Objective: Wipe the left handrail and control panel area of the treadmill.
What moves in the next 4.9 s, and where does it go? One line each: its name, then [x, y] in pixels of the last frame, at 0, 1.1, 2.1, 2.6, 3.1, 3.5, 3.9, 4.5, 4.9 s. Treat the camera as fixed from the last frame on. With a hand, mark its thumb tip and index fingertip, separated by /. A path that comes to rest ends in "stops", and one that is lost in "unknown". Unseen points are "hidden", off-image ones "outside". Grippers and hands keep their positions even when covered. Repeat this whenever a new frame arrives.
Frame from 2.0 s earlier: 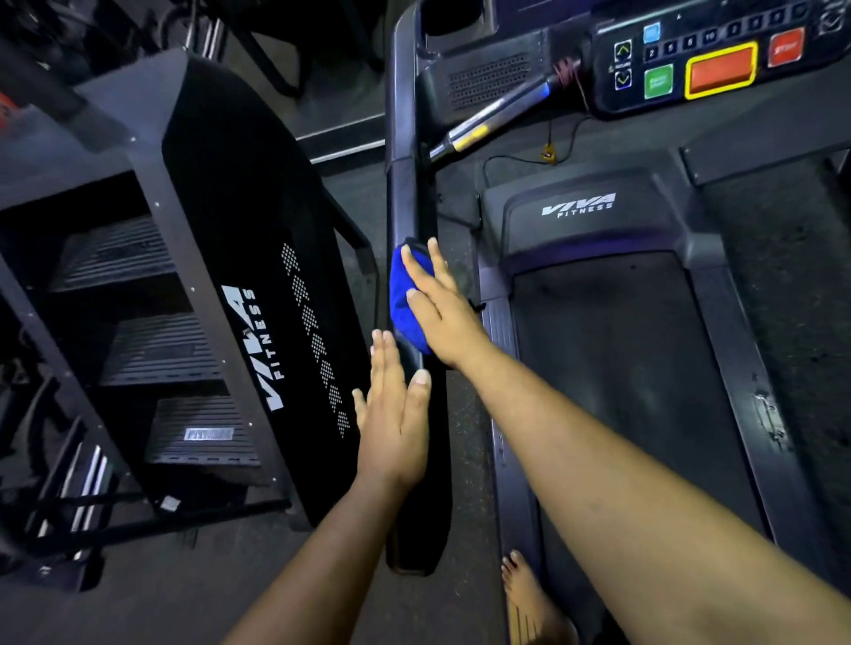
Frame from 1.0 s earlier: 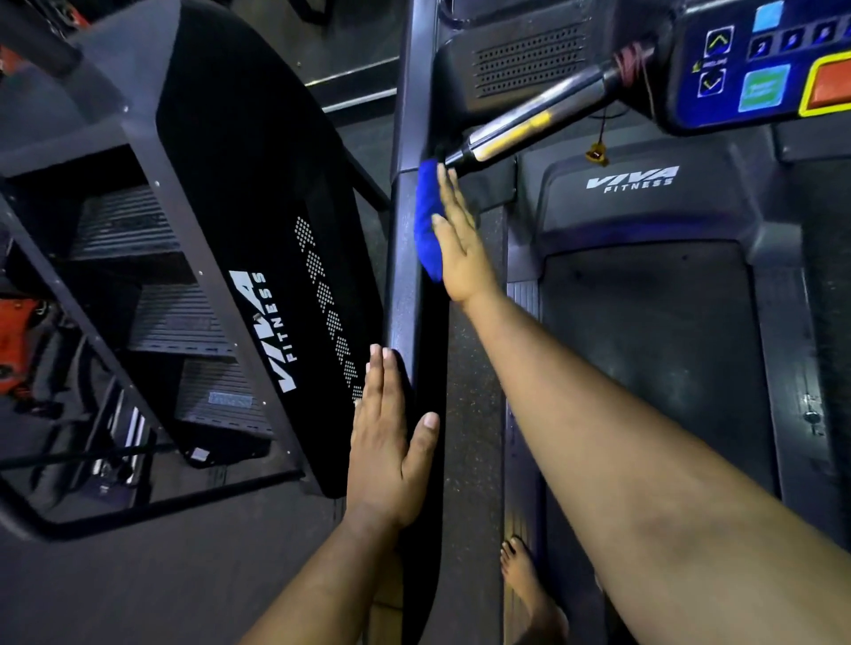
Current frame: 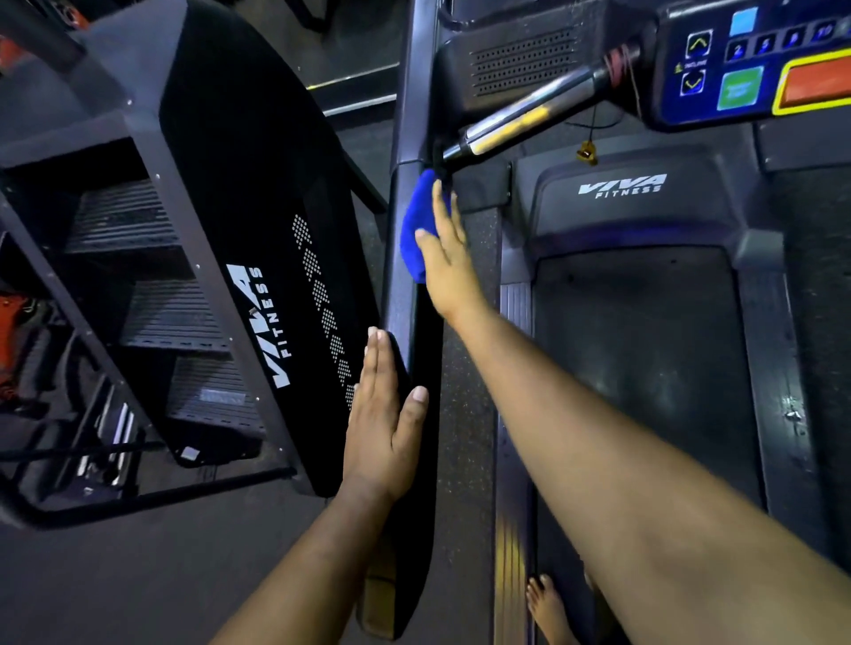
blue cleaning cloth: [419, 226] [396, 422] outside [581, 319] [501, 117] [480, 180] [498, 148] [504, 129] [507, 129]
left hand: [418, 384]/[384, 334] [353, 499]/[342, 441] outside/[494, 624] [525, 322]/[521, 296] [446, 114]/[443, 89] [439, 151]/[431, 106] [450, 148]/[435, 104] [444, 143]/[431, 100] [442, 139]/[432, 99]
right hand: [420, 249]/[435, 206] [396, 437]/[403, 377] outside/[582, 481] [603, 246]/[630, 249] [523, 37]/outside [459, 175]/[476, 126] [498, 156]/[501, 85] [503, 187]/[505, 121] [501, 172]/[509, 109]

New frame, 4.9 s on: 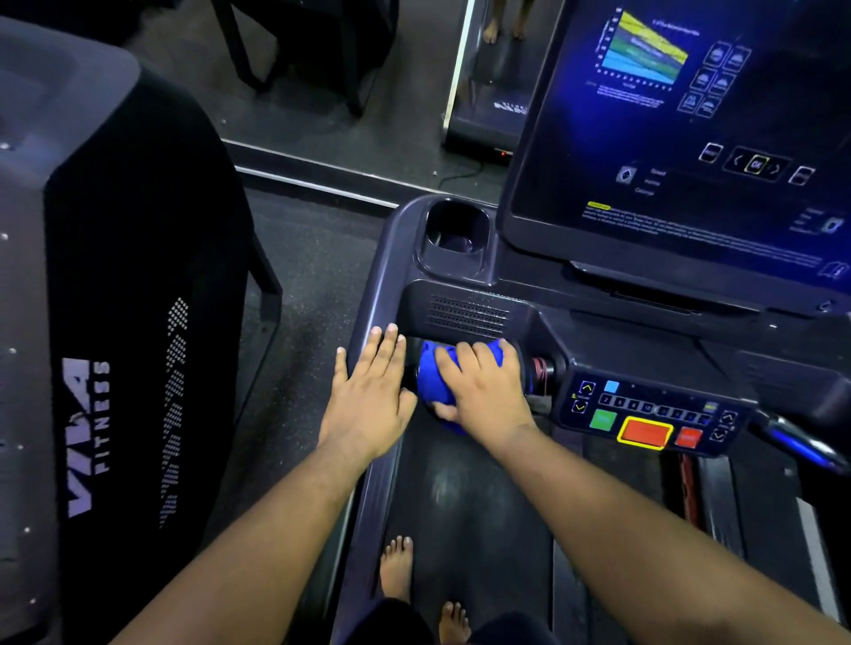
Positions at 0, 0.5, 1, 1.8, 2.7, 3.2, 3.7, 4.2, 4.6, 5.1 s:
blue cleaning cloth: [449, 375] [457, 371] [459, 370] [457, 360] [439, 218] [433, 226] [436, 238] [437, 236] [435, 244] [439, 257]
left hand: [403, 387]/[398, 335] [404, 388]/[396, 334] [405, 386]/[396, 333] [468, 329]/[454, 332] [408, 233]/[403, 207] [400, 239]/[399, 212] [407, 224]/[397, 209] stops
right hand: [437, 409]/[454, 359] [438, 409]/[460, 362] [441, 409]/[464, 365] [458, 339]/[436, 301] [424, 222]/[442, 238] [413, 229]/[443, 238] [404, 252]/[444, 246] [411, 261]/[451, 239] [410, 266]/[443, 244] [435, 300]/[437, 261]

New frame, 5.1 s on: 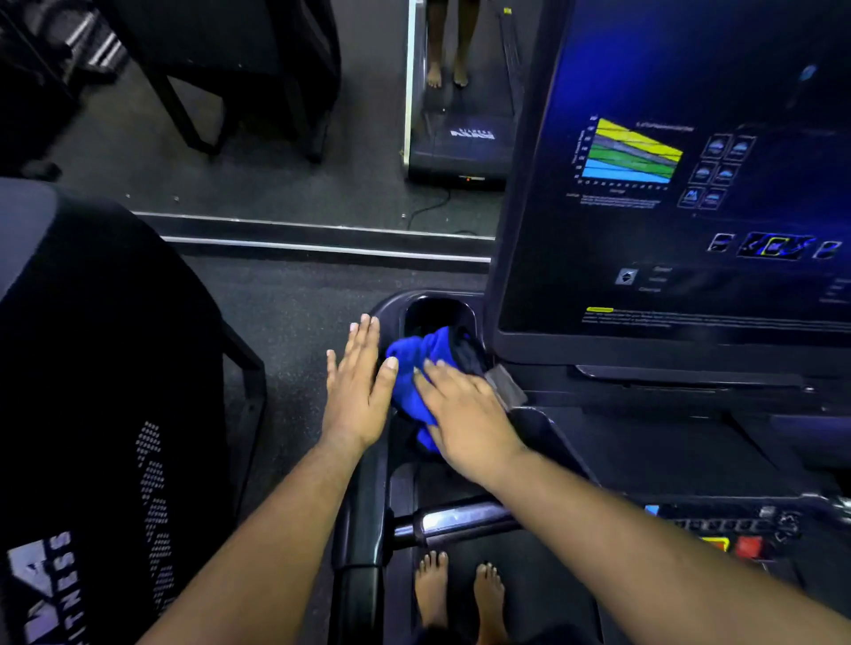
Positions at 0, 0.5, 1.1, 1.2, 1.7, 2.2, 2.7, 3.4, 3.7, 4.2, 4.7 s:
blue cleaning cloth: [425, 375] [472, 444] [770, 636] outside outside outside outside outside outside outside outside
left hand: [388, 360]/[371, 323] [465, 453]/[449, 432] [777, 576]/[826, 554] [847, 600]/outside outside [833, 495]/[818, 442] outside/[818, 445] outside/[816, 447] [846, 512]/[813, 446] [822, 505]/[813, 446] [840, 500]/[823, 454]
right hand: [430, 429]/[424, 379] [492, 508]/[471, 446] [833, 618]/[823, 524] outside outside [831, 473]/[816, 487] [839, 491]/[820, 490] outside outside outside/[840, 488] outside

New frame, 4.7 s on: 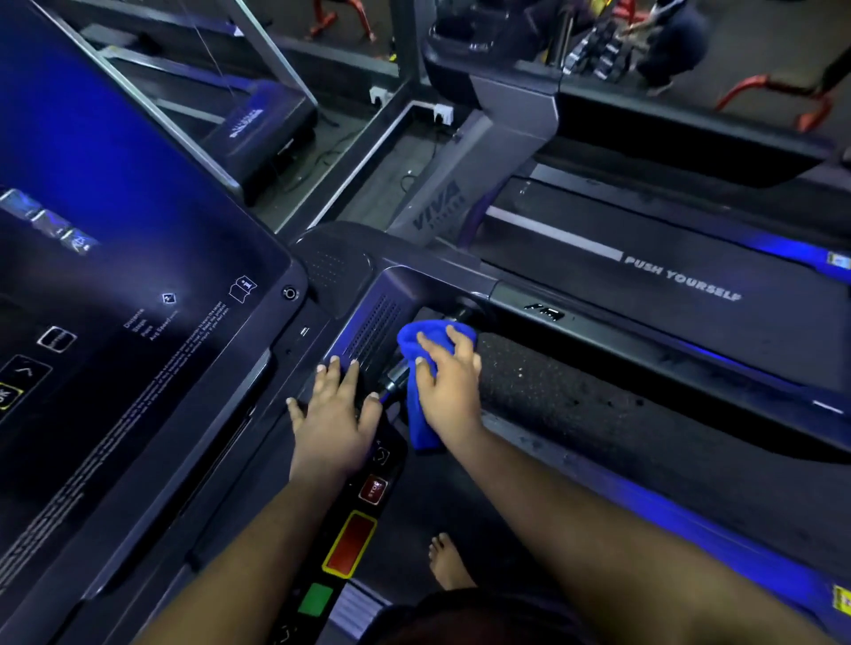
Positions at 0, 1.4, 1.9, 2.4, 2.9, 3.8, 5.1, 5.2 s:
blue cleaning cloth: [428, 372] [744, 391] [682, 377] [627, 354] [590, 335] [459, 286] [517, 326] [514, 325]
left hand: [373, 392]/[353, 360] [727, 386]/[696, 381] [598, 374]/[563, 332] [549, 361]/[509, 312] [524, 351]/[499, 295] [454, 338]/[413, 283] [465, 350]/[456, 307] [465, 349]/[457, 309]
right hand: [421, 361]/[421, 337] [756, 435]/[744, 370] [673, 395]/[656, 341] [633, 376]/[616, 323] [594, 367]/[571, 316] [462, 303]/[443, 263] [530, 351]/[499, 333] [524, 353]/[496, 334]

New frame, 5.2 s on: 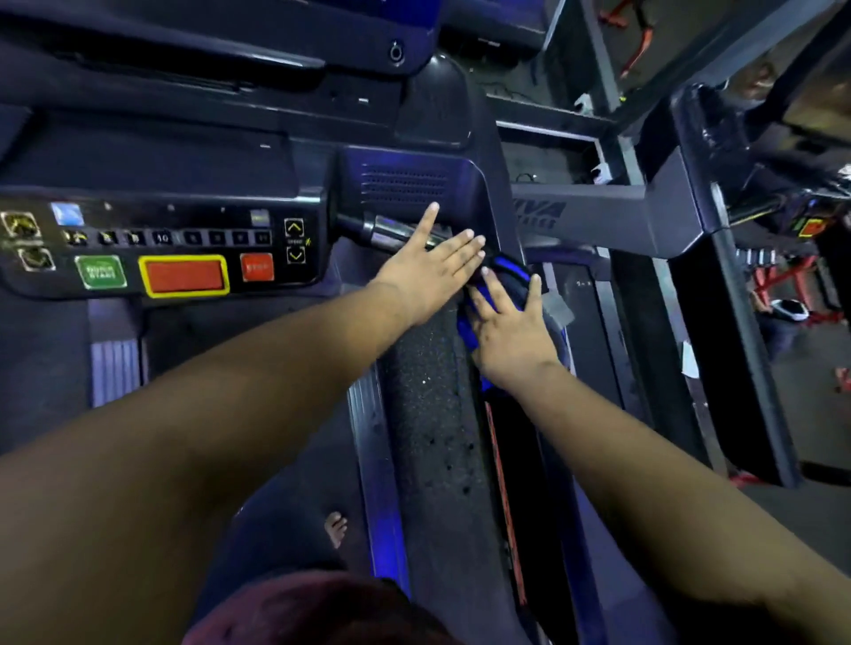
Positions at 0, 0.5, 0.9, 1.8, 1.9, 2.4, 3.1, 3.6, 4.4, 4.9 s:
blue cleaning cloth: [495, 317] [490, 346] [496, 374] [500, 432] [502, 428] [545, 515] [563, 562] outside outside outside
left hand: [447, 283]/[479, 251] [427, 285]/[469, 245] [456, 316]/[506, 270] [458, 344]/[523, 319] [458, 359]/[520, 330] [492, 477]/[535, 420] [506, 556]/[554, 498] outside outside outside
right hand: [477, 341]/[474, 308] [476, 383]/[472, 345] [483, 409]/[485, 356] [500, 471]/[495, 420] [499, 471]/[495, 424] [531, 537]/[540, 476] [546, 605]/[581, 558] outside outside outside

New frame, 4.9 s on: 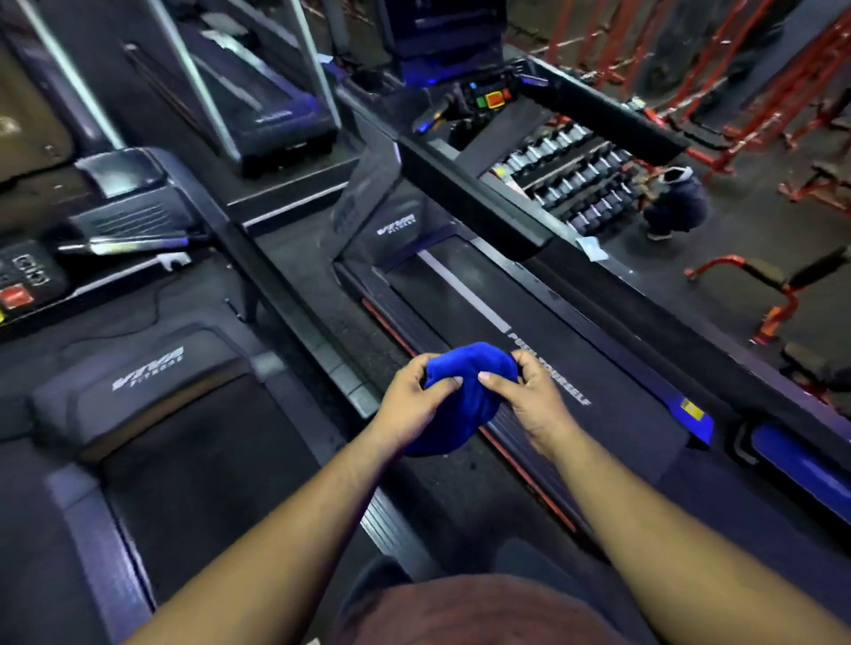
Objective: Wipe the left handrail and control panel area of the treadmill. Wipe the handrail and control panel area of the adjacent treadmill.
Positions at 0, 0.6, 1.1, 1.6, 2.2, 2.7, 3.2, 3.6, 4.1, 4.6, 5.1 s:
blue cleaning cloth: [460, 394] [494, 390] [506, 412] [416, 383] [335, 344] [339, 334] [329, 332] [317, 313] [330, 327] [303, 310] [283, 279]
left hand: [456, 381]/[453, 370] [482, 383]/[479, 383] [505, 400]/[492, 403] [399, 394]/[386, 410] [347, 360]/[311, 349] [359, 345]/[304, 344] [355, 344]/[295, 349] [364, 343]/[313, 340] [368, 340]/[308, 340] [358, 316]/[295, 319] [343, 293]/[274, 299]
right hand: [477, 380]/[495, 376] [505, 372]/[504, 350] [501, 375]/[498, 360] [400, 342]/[407, 315] [336, 353]/[322, 319] [352, 337]/[334, 324] [340, 346]/[318, 318] [323, 322]/[310, 294] [345, 343]/[324, 320] [312, 317]/[282, 299] [294, 295]/[265, 275]

